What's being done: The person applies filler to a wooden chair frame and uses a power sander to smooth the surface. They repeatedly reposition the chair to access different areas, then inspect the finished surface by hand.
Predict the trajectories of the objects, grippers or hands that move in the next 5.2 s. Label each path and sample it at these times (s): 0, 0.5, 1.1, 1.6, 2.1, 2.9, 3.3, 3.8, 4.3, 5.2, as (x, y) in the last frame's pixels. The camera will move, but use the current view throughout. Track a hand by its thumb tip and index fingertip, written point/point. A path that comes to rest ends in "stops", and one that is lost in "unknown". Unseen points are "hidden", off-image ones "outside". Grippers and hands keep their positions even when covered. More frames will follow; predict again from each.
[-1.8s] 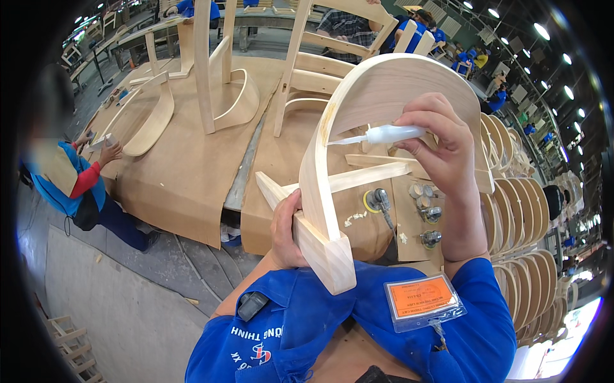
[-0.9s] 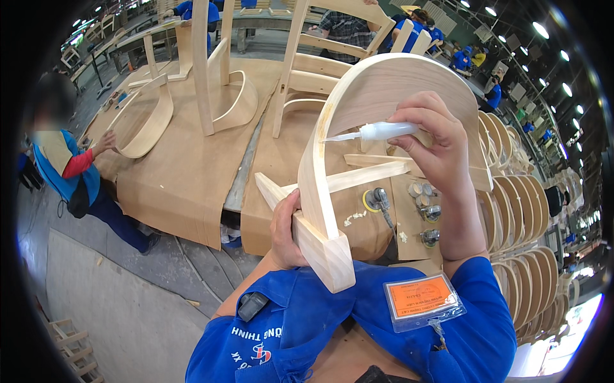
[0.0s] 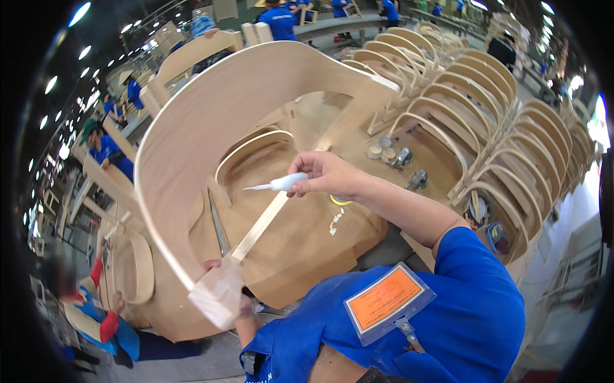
wooden chair frame with curved backrest: (216, 134) (204, 123) (204, 159) (212, 142) (211, 203) (208, 210) (209, 211) (209, 214) (213, 219) (219, 218)
small white squeeze bottle of filler: (286, 182) (389, 178) hidden hidden hidden hidden hidden hidden hidden hidden
power sander with yellow pad: (342, 198) (342, 198) (338, 191) (315, 201) (124, 185) (131, 192) (123, 205) (128, 227) (131, 239) (135, 236)
left hand: (234, 293)/(205, 265) (140, 282)/(143, 242) (132, 287)/(129, 245) (196, 271)/(171, 239) (254, 262)/(193, 245) (252, 260)/(194, 243) (257, 263)/(193, 242) (262, 268)/(196, 243) (260, 271)/(198, 245) (268, 273)/(206, 248)
right hand: (294, 186)/(289, 178) (388, 179)/(389, 180) (341, 207)/(334, 187) (333, 201)/(308, 183) (133, 165)/(99, 152) (137, 164)/(102, 154) (140, 169)/(98, 167) (147, 180)/(105, 177) (152, 185)/(106, 185) (151, 184)/(104, 182)

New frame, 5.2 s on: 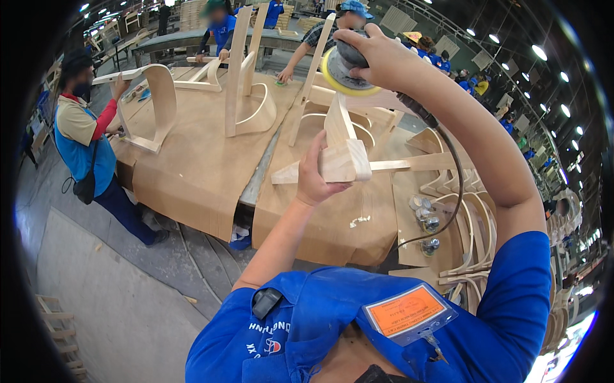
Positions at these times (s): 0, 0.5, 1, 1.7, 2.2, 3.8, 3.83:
wooden chair frame with curved backrest: (363, 123) (365, 121) (368, 118) (369, 119) (368, 119) (374, 110) (374, 110)
power sander with yellow pad: (349, 68) (355, 54) (370, 45) (360, 59) (362, 57) (379, 171) (377, 164)
right hand: (356, 65)/(337, 29) (357, 58)/(340, 23) (373, 44)/(359, 12) (368, 62)/(348, 27) (369, 60)/(350, 24) (410, 181)/(377, 132) (407, 175)/(375, 126)

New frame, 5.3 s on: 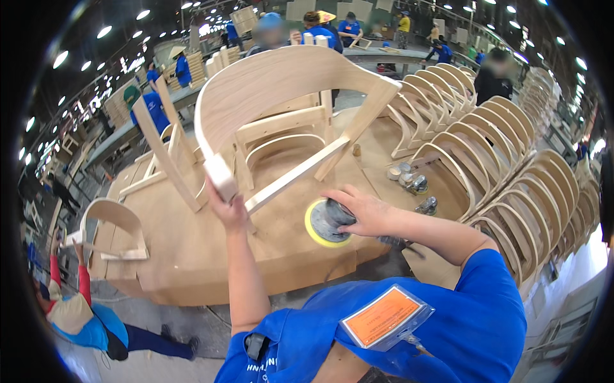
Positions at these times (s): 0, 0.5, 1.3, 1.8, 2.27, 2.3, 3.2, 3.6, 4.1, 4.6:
wooden chair frame with curved backrest: (278, 110) (272, 113) (252, 147) (302, 171) (312, 214) (311, 217) (310, 263) (259, 291) (216, 294) (210, 297)
power sander with yellow pad: (330, 220) (369, 220) (361, 192) stops
left hand: (239, 194)/(211, 173) (208, 252)/(188, 217) (183, 282)/(170, 236) (200, 272)/(201, 255) (229, 290)/(236, 294) (232, 293)/(239, 298) (258, 297)/(261, 301) (189, 326)/(191, 329) (123, 352)/(115, 356) (179, 353)/(144, 370)
right hand: (345, 228)/(328, 196) (369, 220)/(366, 207) (388, 148)/(377, 142) (406, 179)/(386, 167) (417, 195)/(396, 192) (417, 196)/(396, 194) (418, 229)/(389, 211) (357, 254)/(316, 225) (259, 219)/(253, 221) (244, 226)/(240, 246)

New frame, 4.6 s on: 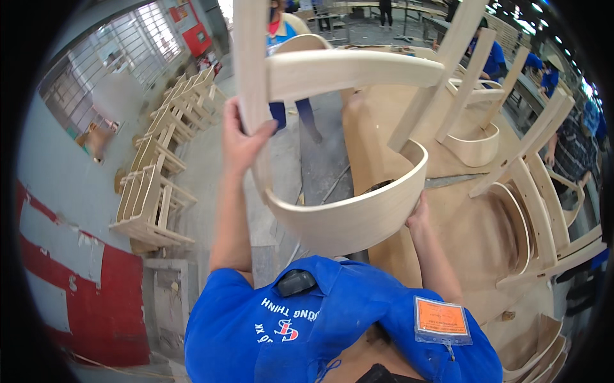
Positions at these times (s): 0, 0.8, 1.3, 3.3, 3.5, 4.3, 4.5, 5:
wooden chair frame with curved backrest: (341, 153) (383, 68) (428, 66) hidden hidden (488, 123) stops
power sander with yellow pad: (460, 321) (460, 321) (460, 321) (460, 321) (460, 321) (453, 319) (453, 290) (411, 197)
wooden chair frame with curved backrest: (518, 215) (518, 215) (518, 215) (464, 172) (470, 174) (502, 189) (509, 192) (507, 193)
left hand: (269, 118)/(247, 92) (342, 15)/(336, 13) (414, 41)/(402, 36) (512, 70)/(518, 67) unknown
right hand: (426, 188)/(406, 186) (420, 131)/(424, 141) (450, 243)/(446, 249) (493, 97)/(524, 96) (462, 129)/(480, 106) (450, 323)/(469, 318) (449, 300)/(467, 286) (408, 205)/(413, 186)

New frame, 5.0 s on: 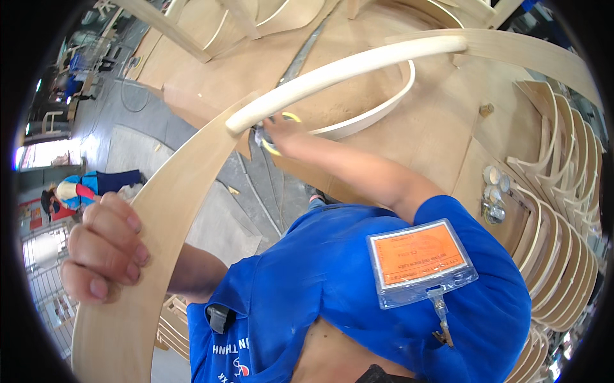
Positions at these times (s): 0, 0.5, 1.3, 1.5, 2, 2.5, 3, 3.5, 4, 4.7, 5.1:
power sander with yellow pad: (276, 134) (355, 125) (319, 130) (348, 126) (413, 85) (398, 104) (336, 146) (442, 157) stops
wooden chair frame with curved backrest: (341, 77) (345, 78) (372, 83) (388, 81) (395, 74) (405, 85) (431, 95) (408, 86) (403, 88) (332, 69) (302, 64)
left hand: (94, 295)/(111, 293) (97, 299)/(111, 299) (116, 320)/(124, 322) (113, 315)/(119, 316) (107, 308)/(121, 307) (106, 303)/(119, 298) (108, 282)/(116, 272) (111, 224)/(121, 212) (111, 197)/(119, 169) (161, 108)/(152, 95) (250, 105)/(214, 73)
right hand: (283, 141)/(268, 119) (362, 125)/(354, 103) (324, 135)/(310, 113) (355, 135)/(343, 110) (413, 93)/(414, 68) (400, 111)/(400, 84) (343, 157)/(328, 129) (437, 160)/(446, 145) (432, 113)/(463, 98) (409, 31)/(441, 5) (255, 56)/outside

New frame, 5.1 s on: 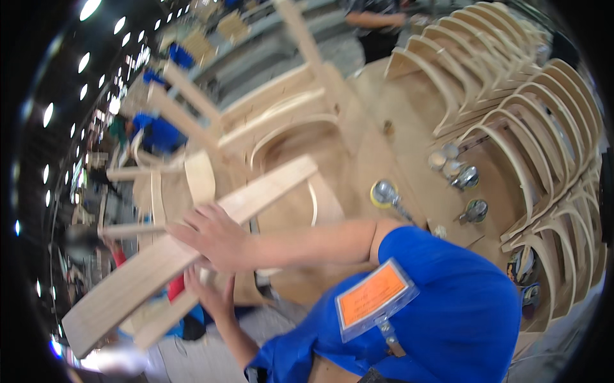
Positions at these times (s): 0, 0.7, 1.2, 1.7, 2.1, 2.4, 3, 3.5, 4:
wooden chair frame with curved backrest: (235, 235) (251, 248) (246, 233) (186, 201) (178, 194) (150, 258) (169, 197) (177, 175) (185, 185)
left hand: (225, 275)/(195, 267) (196, 274)/(182, 267) (180, 286)/(172, 281) (162, 262)/(168, 240) (179, 235)/(186, 212) (183, 240)/(192, 232) (115, 223)/(124, 189) (111, 218)/(119, 190) (106, 244)/(110, 217)
right hand: (197, 254)/(174, 229) (331, 254)/(327, 230) (316, 230)/(312, 217) (80, 185)/(72, 146) (82, 214)/(82, 181) (78, 228)/(78, 194) (154, 99)/(155, 74) (339, 168)/(338, 164) (320, 210)/(318, 204)

